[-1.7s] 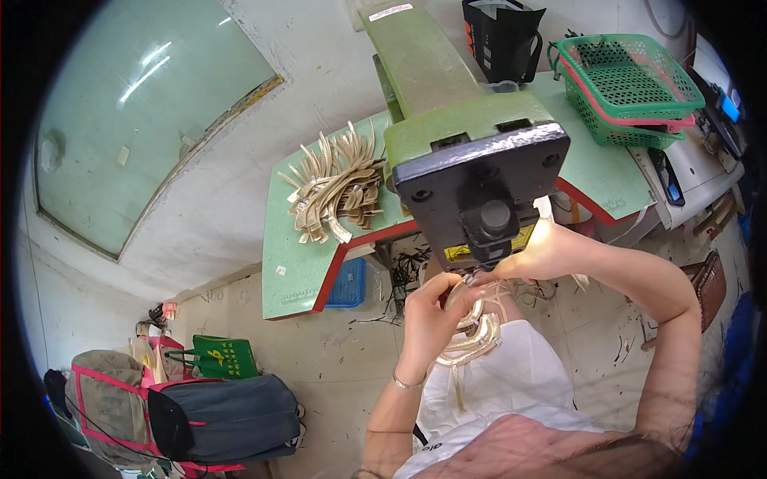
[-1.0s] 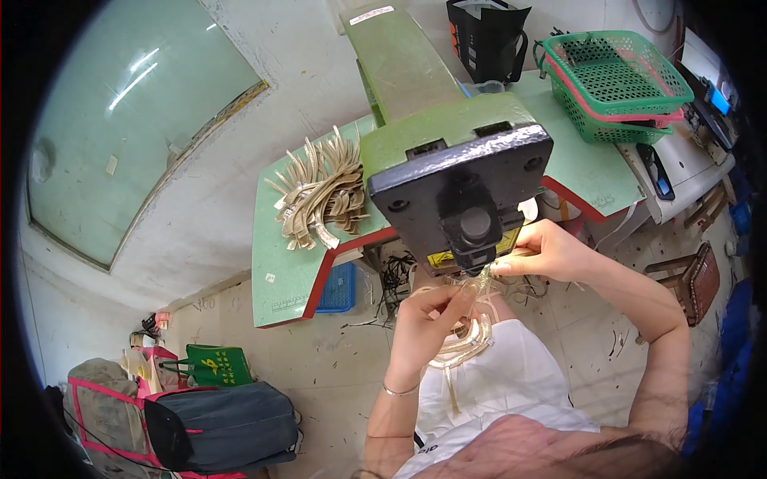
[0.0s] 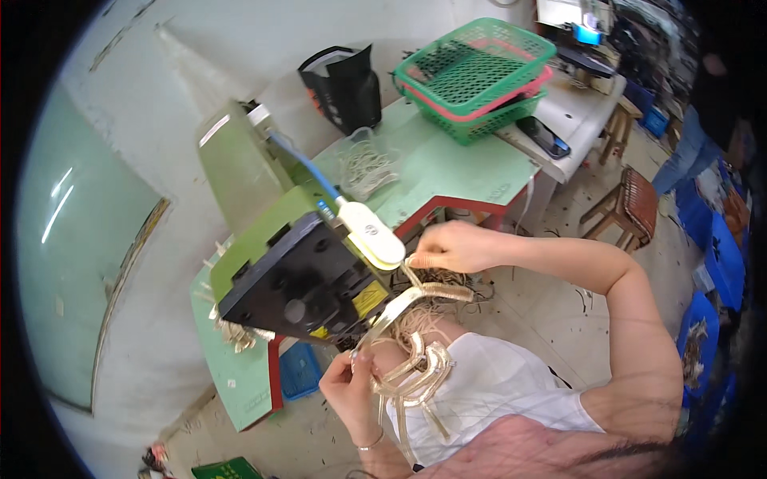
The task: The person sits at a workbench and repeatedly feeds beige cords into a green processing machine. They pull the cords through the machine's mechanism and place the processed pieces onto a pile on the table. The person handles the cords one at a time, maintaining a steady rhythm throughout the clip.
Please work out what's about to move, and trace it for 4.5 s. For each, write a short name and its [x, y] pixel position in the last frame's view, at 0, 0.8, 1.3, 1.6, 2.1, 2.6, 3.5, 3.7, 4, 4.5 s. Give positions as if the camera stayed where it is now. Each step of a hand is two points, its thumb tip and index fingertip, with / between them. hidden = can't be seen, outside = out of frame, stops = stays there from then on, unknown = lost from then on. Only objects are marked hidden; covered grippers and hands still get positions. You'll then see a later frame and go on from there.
beige-gold branched strap: [407, 297] [388, 320] [372, 341] [384, 343] [367, 381] [235, 284] hidden hidden hidden hidden
beige-gold branched strap: hidden hidden hidden hidden hidden [408, 386] [403, 343] [406, 313] [385, 331] [363, 356]
left hand: [362, 350]/[368, 357] [362, 355]/[371, 356] [348, 366]/[349, 364] [382, 340]/[381, 339] [329, 382]/[339, 378] [243, 278]/[236, 280] [392, 360]/[402, 365] [392, 335]/[408, 341] [367, 350]/[379, 351] [296, 383]/[285, 370]
right hand: [413, 269]/[422, 268] [412, 296]/[426, 302] [394, 327]/[400, 326] [393, 320]/[402, 314] [391, 339]/[405, 350] [424, 361]/[428, 369] [420, 328]/[420, 323] [412, 301]/[416, 285] [399, 300]/[381, 289] [404, 288]/[400, 277]

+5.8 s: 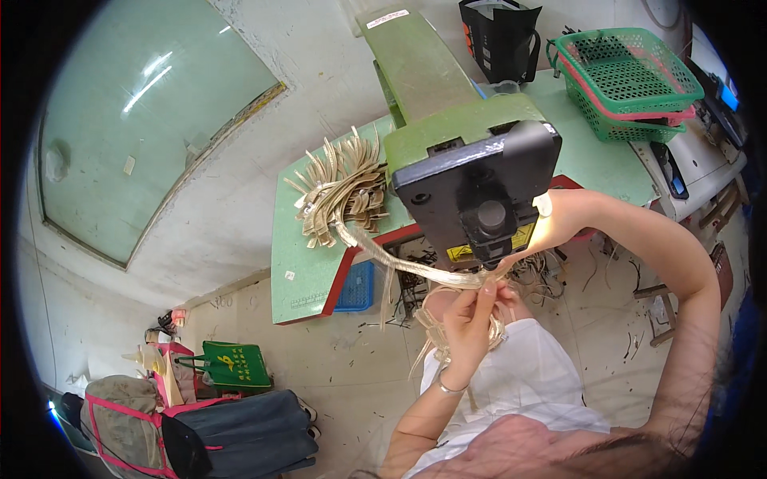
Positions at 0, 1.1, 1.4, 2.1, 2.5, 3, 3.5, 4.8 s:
beige-gold branched strap: [419, 271] [528, 264] [517, 264] [478, 280] [530, 254] [510, 258] [466, 286] [465, 300]
left hand: [490, 286]/[503, 282] [499, 283]/[506, 292] [487, 279]/[497, 289] [475, 285]/[468, 284] [471, 288]/[470, 295] [474, 285]/[474, 286] [426, 314]/[432, 319] [447, 314]/[458, 319]
right hand: [506, 272]/[485, 243] [550, 236]/[556, 282] [533, 267]/[536, 283] [494, 273]/[491, 250] [551, 215]/[542, 229] [541, 247]/[524, 242] [506, 274]/[497, 275] [495, 279]/[497, 292]

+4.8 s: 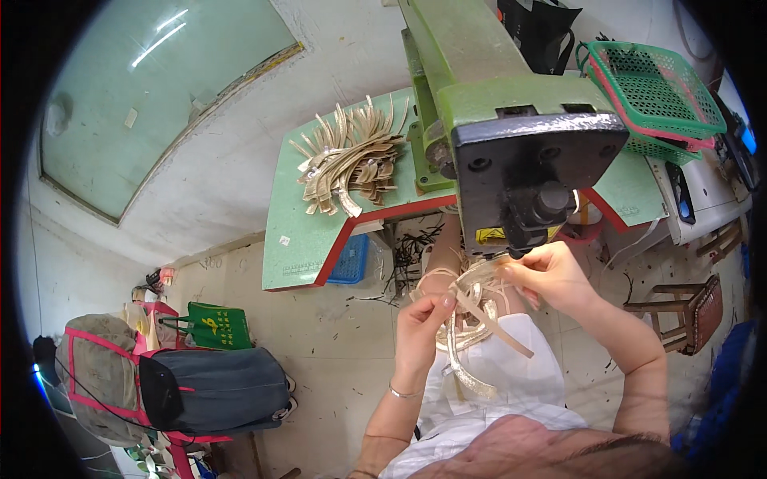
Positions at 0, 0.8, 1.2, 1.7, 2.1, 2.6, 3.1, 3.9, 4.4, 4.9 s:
beige-gold branched strap: [470, 287] [469, 286] [356, 160] hidden hidden hidden hidden hidden hidden hidden
beige-gold branched strap: hidden hidden [451, 310] [450, 331] [444, 320] [522, 263] [469, 268] [422, 248] [438, 280] [522, 284]
left hand: [449, 299]/[459, 305] [445, 300]/[455, 310] [331, 174]/[335, 172] [403, 230]/[390, 224] [432, 313]/[428, 317] [494, 278]/[500, 290] [424, 260]/[434, 268] [507, 275]/[518, 272] [450, 293]/[465, 302] [502, 297]/[503, 296]
right hand: [505, 270]/[504, 283] [504, 269]/[496, 279] [485, 297]/[478, 308] [465, 322]/[465, 320] [452, 329]/[452, 325] [540, 255]/[544, 241] [530, 252]/[520, 229] [517, 262]/[507, 234] [502, 290]/[509, 281] [532, 291]/[538, 315]

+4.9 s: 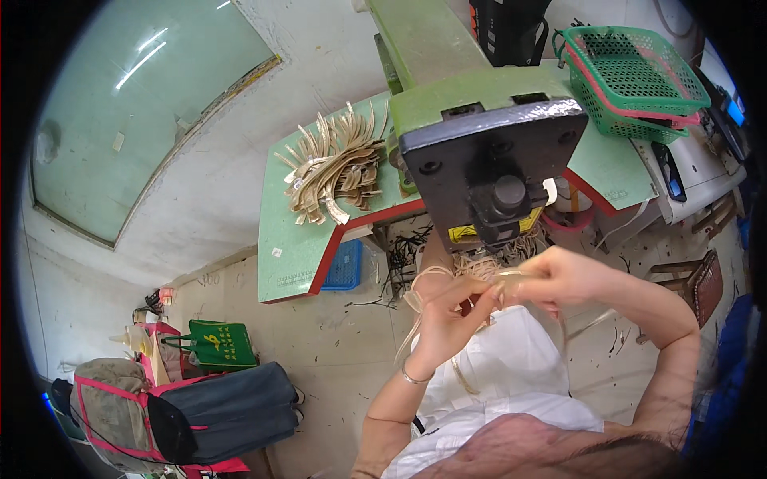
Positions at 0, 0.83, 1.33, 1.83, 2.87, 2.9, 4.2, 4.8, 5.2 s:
beige-gold branched strap: [509, 278] [472, 267] [471, 264] [514, 247] [462, 268] [463, 267] [515, 271] [497, 253] [476, 263]
left hand: [490, 292]/[492, 291] [452, 287]/[461, 287] [474, 272]/[469, 277] [462, 277]/[466, 273] [430, 281]/[424, 274] [437, 277]/[430, 270] [482, 293]/[495, 293] [480, 262]/[497, 276] [452, 276]/[469, 286]
right hand: [519, 284]/[528, 307] [504, 259]/[513, 261] [492, 255]/[492, 231] [546, 221]/[530, 249] [498, 260]/[495, 255] [496, 258]/[493, 253] [558, 252]/[544, 255] [515, 249]/[517, 230] [494, 264]/[497, 241]

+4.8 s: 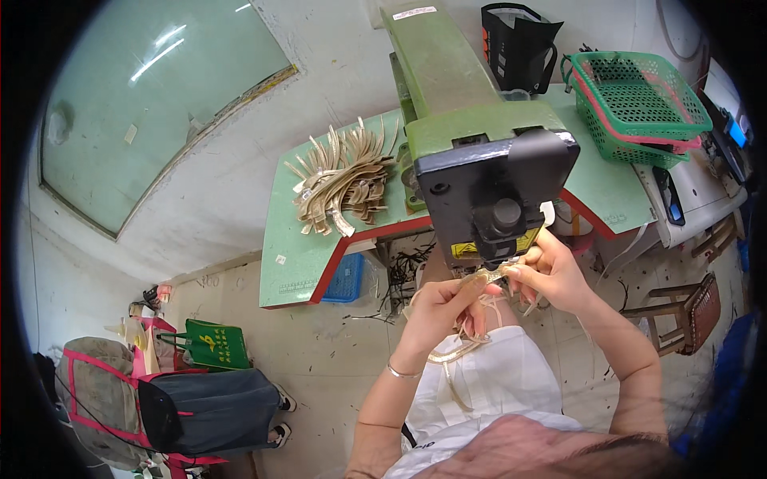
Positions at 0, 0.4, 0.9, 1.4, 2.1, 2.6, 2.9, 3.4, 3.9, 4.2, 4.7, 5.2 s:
beige-gold branched strap: [496, 272] [475, 281] [501, 271] [472, 282] [399, 321] [319, 117] [322, 151] [316, 78] [337, 175] hidden hidden hidden
beige-gold branched strap: hidden hidden hidden hidden [432, 327] [432, 327] [431, 327] [426, 338] [433, 317] [468, 305] [514, 268] [449, 281]
left hand: [479, 279]/[495, 294] [452, 291]/[467, 302] [478, 281]/[491, 293] [450, 293]/[465, 300] [378, 320]/[379, 319] [289, 149]/[300, 152] [296, 145]/[305, 142] [274, 119]/[285, 123] [316, 204]/[320, 219] [452, 314]/[454, 316] [492, 281]/[511, 293] [425, 278]/[434, 297]
right hand: [514, 269]/[516, 250] [493, 282]/[497, 261] [524, 268]/[522, 247] [497, 275]/[500, 249] [510, 320]/[506, 292] [496, 324]/[492, 309] [460, 331]/[458, 318] [438, 347]/[441, 331] [447, 324]/[444, 318] [497, 309]/[498, 304] [528, 263]/[523, 243] [511, 266]/[491, 242]

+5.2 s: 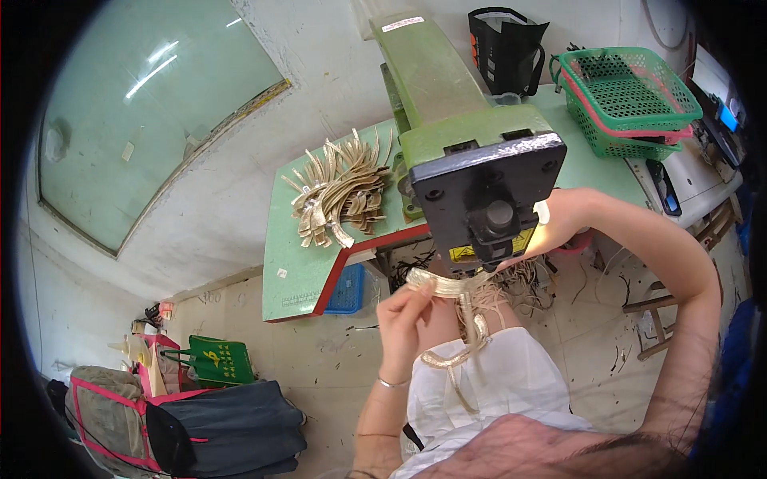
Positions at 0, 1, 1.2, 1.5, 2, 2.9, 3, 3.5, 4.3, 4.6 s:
beige-gold branched strap: [449, 286] [414, 262] [435, 287] [447, 303] [512, 278] [458, 287] [459, 291] [507, 269] [508, 265] [520, 255]
left hand: [426, 284]/[435, 303] [478, 292]/[488, 285] [444, 299]/[455, 303] [475, 339]/[486, 344] [486, 294]/[491, 304] [443, 305]/[448, 308] [452, 296]/[450, 294] [468, 294]/[472, 303] [466, 297]/[475, 305] [478, 291]/[489, 297]
right hand: [510, 268]/[489, 246] [503, 272]/[487, 244] [501, 281]/[493, 260] [480, 339]/[473, 316] [539, 249]/[542, 291] [488, 280]/[486, 265] [485, 281]/[483, 254] [540, 234]/[534, 258] [542, 249]/[534, 253] [558, 237]/[554, 253]

